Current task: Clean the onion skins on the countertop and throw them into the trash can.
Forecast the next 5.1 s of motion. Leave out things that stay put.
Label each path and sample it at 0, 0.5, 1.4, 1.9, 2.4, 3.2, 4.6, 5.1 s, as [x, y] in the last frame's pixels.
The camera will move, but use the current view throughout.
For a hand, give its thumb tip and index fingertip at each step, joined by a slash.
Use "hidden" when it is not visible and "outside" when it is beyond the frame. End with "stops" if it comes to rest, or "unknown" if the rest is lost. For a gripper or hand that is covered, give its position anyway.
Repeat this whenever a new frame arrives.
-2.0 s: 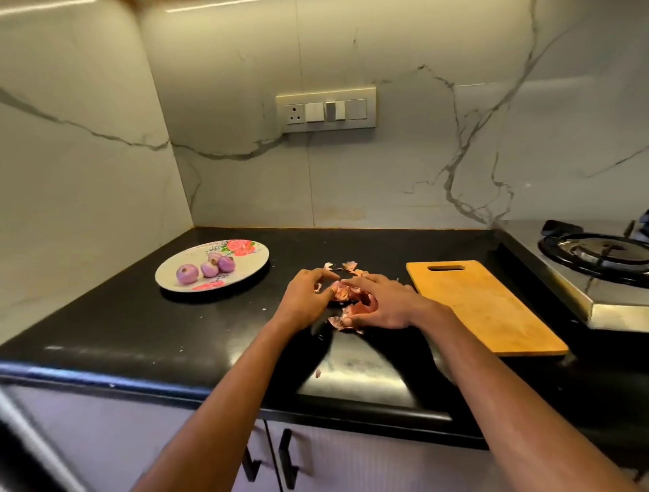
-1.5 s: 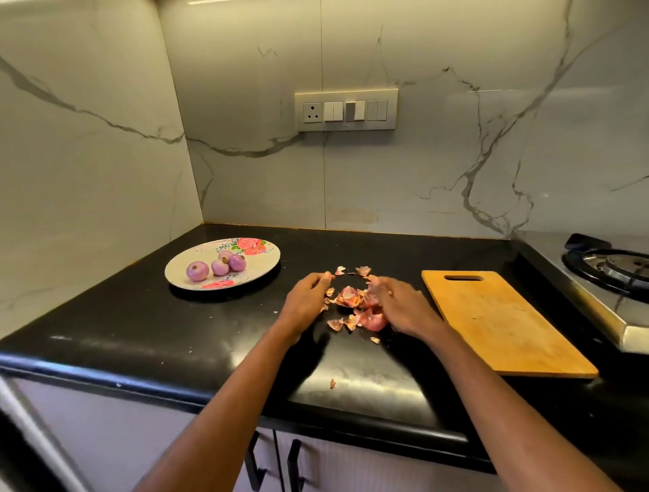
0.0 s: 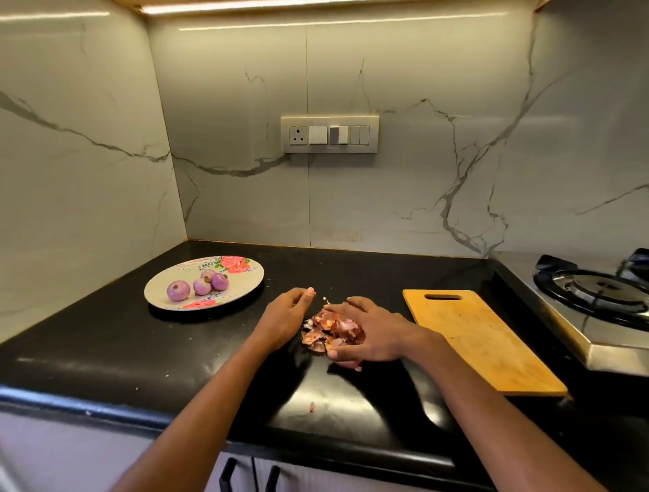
bunch of onion skins: [330, 331] [329, 322] [329, 310] [362, 309] [354, 300] [266, 273] outside outside
left hand: [311, 289]/[315, 293] [320, 304]/[318, 300] [304, 326]/[305, 311] [337, 337]/[333, 324] [321, 316]/[322, 310] [234, 287]/[234, 281] outside outside
right hand: [329, 352]/[327, 305] [352, 328]/[345, 319] [325, 311]/[324, 302] [358, 310]/[358, 299] [348, 306]/[348, 296] [253, 280]/[256, 272] outside outside

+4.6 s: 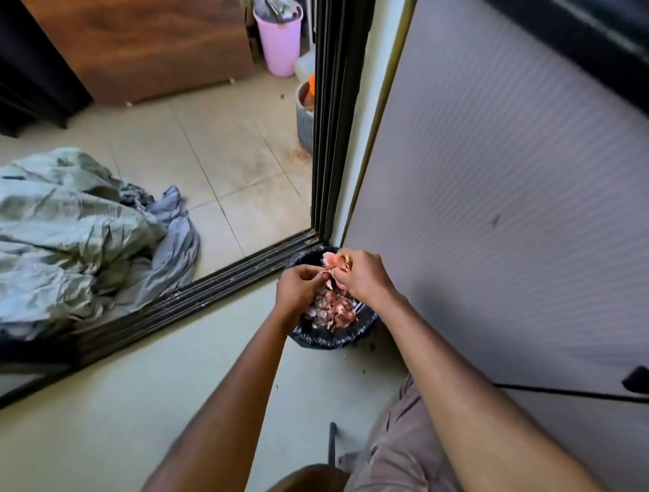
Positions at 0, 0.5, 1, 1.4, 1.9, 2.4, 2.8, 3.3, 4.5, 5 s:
bunch of onion skins: [336, 264] [330, 296] [332, 312] [332, 312] [332, 312] [332, 312] hidden hidden hidden hidden
left hand: [329, 278]/[330, 278] [325, 301]/[326, 293] [326, 283]/[322, 292] [317, 291]/[311, 270] [334, 235]/[333, 230] outside unknown
right hand: [334, 270]/[335, 264] [329, 296]/[330, 281] [335, 279]/[333, 283] [337, 291]/[328, 279] [340, 239]/[340, 226] unknown

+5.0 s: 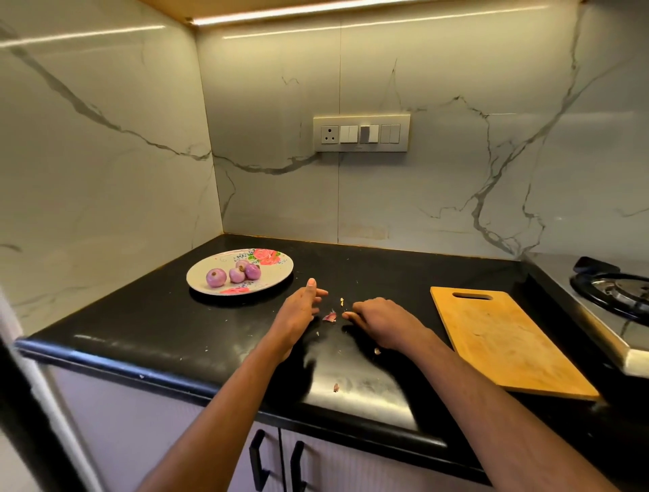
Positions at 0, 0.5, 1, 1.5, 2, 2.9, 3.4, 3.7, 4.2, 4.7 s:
small bunch of onion skins: [348, 309] [332, 287] [121, 314] outside outside hidden hidden hidden hidden hidden
left hand: [312, 278]/[328, 293] [290, 279]/[303, 289] [66, 327]/[90, 326] outside outside outside outside outside/[12, 477] [201, 290]/[216, 289] [309, 284]/[325, 289]
right hand: [345, 314]/[360, 325] [330, 257]/[332, 283] [128, 281]/[124, 303] [45, 484]/outside outside outside outside [16, 463]/[8, 469] [226, 271]/[226, 276] [374, 304]/[394, 298]

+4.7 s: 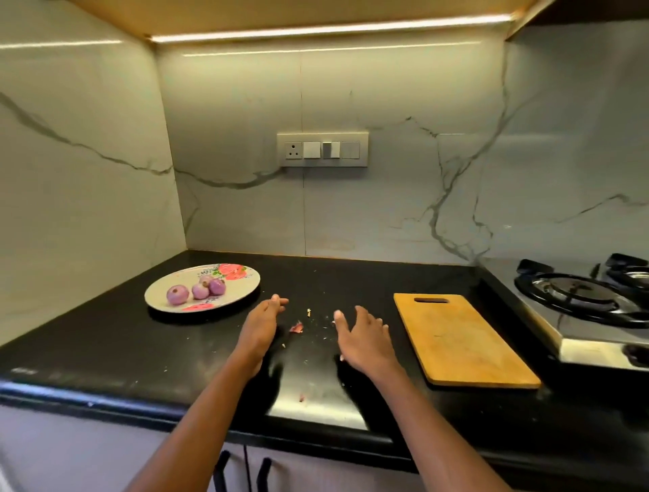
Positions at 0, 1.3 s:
left hand: [275, 295]/[290, 300] [234, 300]/[252, 302]
right hand: [339, 311]/[359, 305] [329, 288]/[323, 302]

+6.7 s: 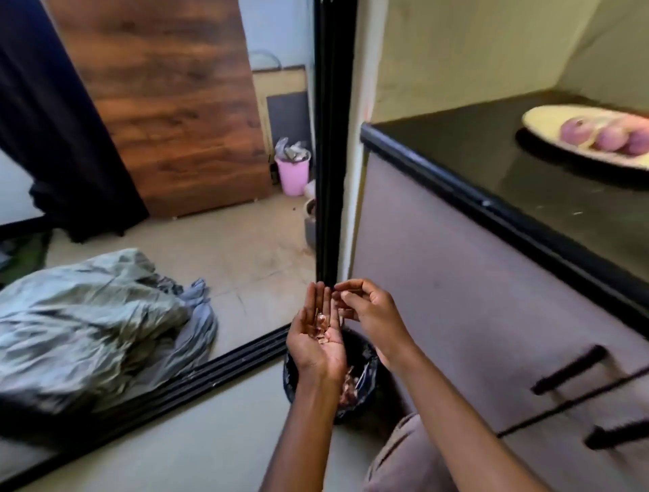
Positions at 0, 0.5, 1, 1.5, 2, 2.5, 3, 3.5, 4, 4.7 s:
right hand: [344, 296]/[335, 292] [332, 352]/[326, 351] [334, 357]/[336, 355] [334, 356]/[340, 350] [332, 317]/[337, 309] [400, 170]/[402, 160] outside unknown

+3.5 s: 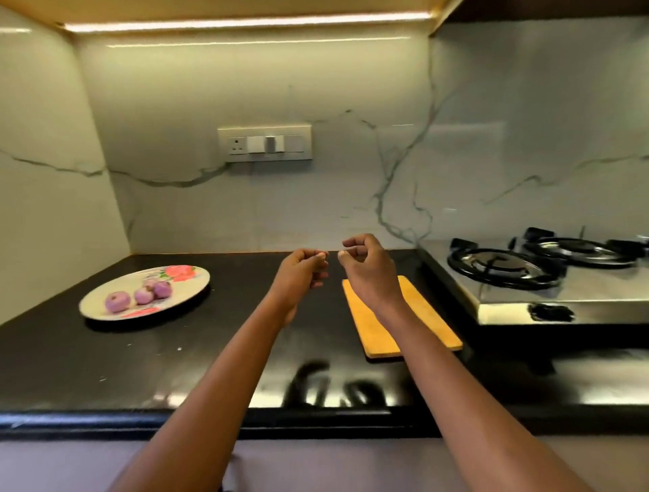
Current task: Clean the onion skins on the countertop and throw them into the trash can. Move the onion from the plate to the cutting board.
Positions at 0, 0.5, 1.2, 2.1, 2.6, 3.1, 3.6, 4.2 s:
wooden cutting board: [404, 317] [397, 314] [272, 308] [264, 307] [270, 309] stops
peeled red onion: [118, 301] [118, 301] [118, 301] [118, 301] [118, 301] [119, 299] [131, 288] [263, 299]
peeled red onion: [143, 296] [143, 296] [143, 296] [143, 296] [143, 295] [143, 294] [167, 284] [282, 304]
peeled dark purple onion: [162, 290] [162, 290] [162, 290] [162, 290] [160, 290] [158, 290] [181, 281] [295, 295]
left hand: [321, 256]/[326, 258] [380, 305]/[382, 300] [261, 313]/[260, 307] [250, 312]/[252, 306] [173, 300]/[175, 288] [126, 300]/[119, 283] [142, 292]/[135, 274] [268, 305]/[264, 286]
right hand: [344, 251]/[345, 244] [389, 315]/[394, 305] [288, 307]/[287, 299] [277, 307]/[279, 299] [210, 296]/[212, 285] [137, 305]/[141, 280] [160, 293]/[159, 276] [278, 316]/[273, 293]

